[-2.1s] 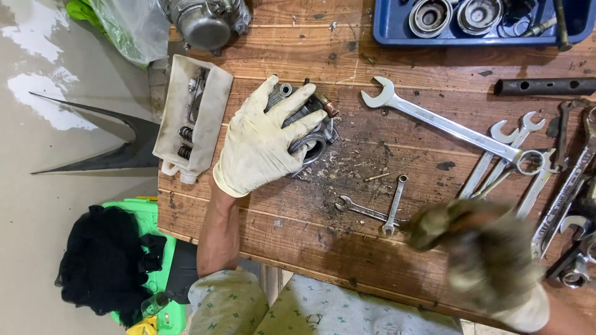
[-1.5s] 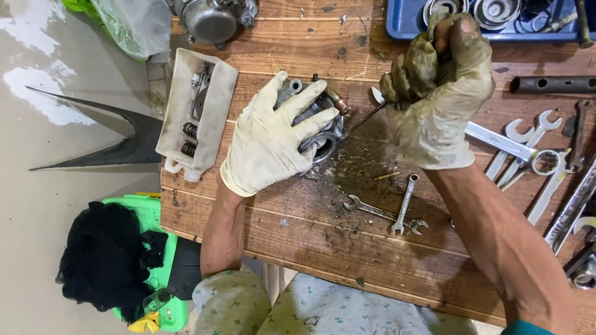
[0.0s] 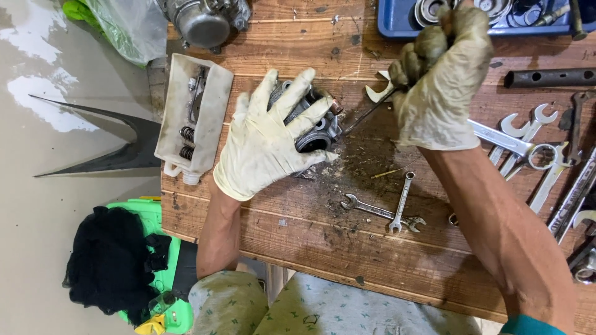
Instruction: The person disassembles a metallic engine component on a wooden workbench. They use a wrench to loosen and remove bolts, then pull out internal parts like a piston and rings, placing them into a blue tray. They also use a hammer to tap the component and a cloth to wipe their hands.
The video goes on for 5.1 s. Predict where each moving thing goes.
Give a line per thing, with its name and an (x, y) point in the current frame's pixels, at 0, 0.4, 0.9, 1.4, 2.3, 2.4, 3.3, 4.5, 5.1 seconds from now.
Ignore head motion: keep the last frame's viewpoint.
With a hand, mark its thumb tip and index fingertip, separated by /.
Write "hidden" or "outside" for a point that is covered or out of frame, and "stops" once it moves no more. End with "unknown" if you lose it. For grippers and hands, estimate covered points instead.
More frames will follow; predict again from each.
grey metal cylinder head: (303, 121) (297, 120) (297, 119) (296, 119) (316, 100) (316, 97) (296, 104) (300, 108) (299, 112)
left hand: (332, 154)/(330, 99) (352, 146)/(342, 90) (352, 138)/(342, 91) (342, 158)/(342, 93) (290, 96)/(272, 49) (288, 95)/(277, 52) (316, 118)/(302, 72) (284, 118)/(338, 90) (293, 137)/(337, 96)
right hand: (469, 5)/(442, 31) (464, 22)/(443, 43) (454, 10)/(428, 36) (459, 17)/(447, 36) (485, 186)/(490, 176) (480, 189)/(488, 177) (455, 181)/(465, 168) (451, 182)/(463, 163) (451, 179)/(461, 161)

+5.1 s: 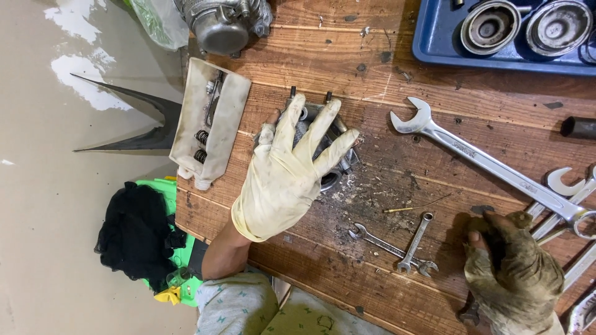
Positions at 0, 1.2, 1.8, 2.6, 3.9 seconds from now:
grey metal cylinder head: (311, 144) (311, 144) (298, 154) (299, 157) (324, 118)
left hand: (303, 168)/(355, 132) (318, 176)/(354, 133) (282, 157)/(257, 109) (267, 183)/(266, 134) (342, 165)/(292, 119)

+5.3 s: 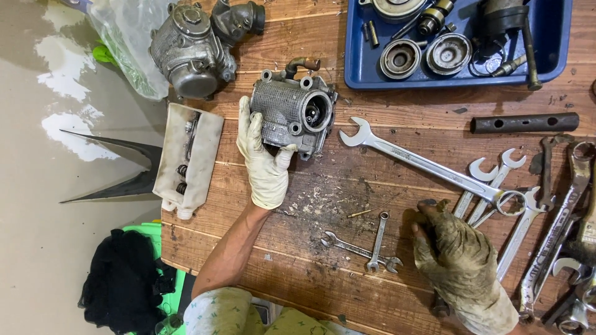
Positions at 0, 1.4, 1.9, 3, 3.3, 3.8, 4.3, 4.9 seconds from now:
left hand: (294, 144)/(258, 115) (294, 143)/(259, 115) (295, 143)/(259, 115) (297, 142)/(261, 113) (296, 143)/(261, 113) (297, 143)/(261, 113) (306, 157)/(260, 113) (315, 154)/(254, 122)

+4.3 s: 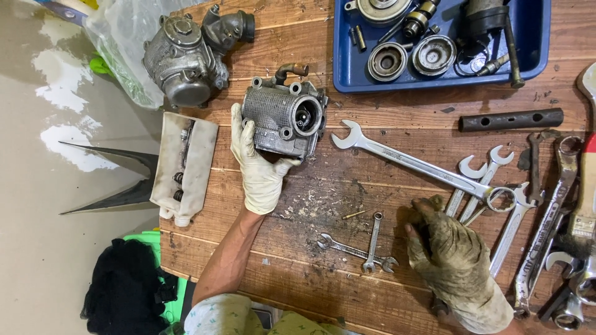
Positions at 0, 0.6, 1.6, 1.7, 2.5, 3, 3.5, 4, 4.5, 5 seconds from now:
left hand: (297, 162)/(249, 120) (307, 158)/(244, 129) (313, 162)/(253, 131) (314, 163)/(254, 131) (317, 161)/(258, 130) (317, 161)/(257, 132) (318, 162)/(257, 131) (313, 166)/(258, 132) (304, 159)/(256, 132) (305, 158)/(257, 132)

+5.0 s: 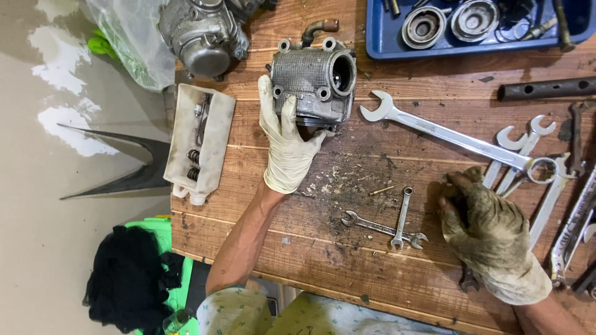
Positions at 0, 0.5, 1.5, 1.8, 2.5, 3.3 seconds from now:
grey metal cylinder head: (313, 82) (313, 82) (308, 81) (308, 83) (308, 83) (329, 80)
left hand: (337, 129)/(291, 97) (334, 127)/(291, 96) (277, 115)/(263, 94) (276, 117)/(264, 98) (276, 119)/(265, 100) (327, 128)/(264, 80)
right hand: (447, 201)/(450, 174) (448, 200)/(454, 175) (436, 200)/(443, 176) (437, 199)/(443, 175) (445, 201)/(454, 177) (492, 204)/(503, 183)

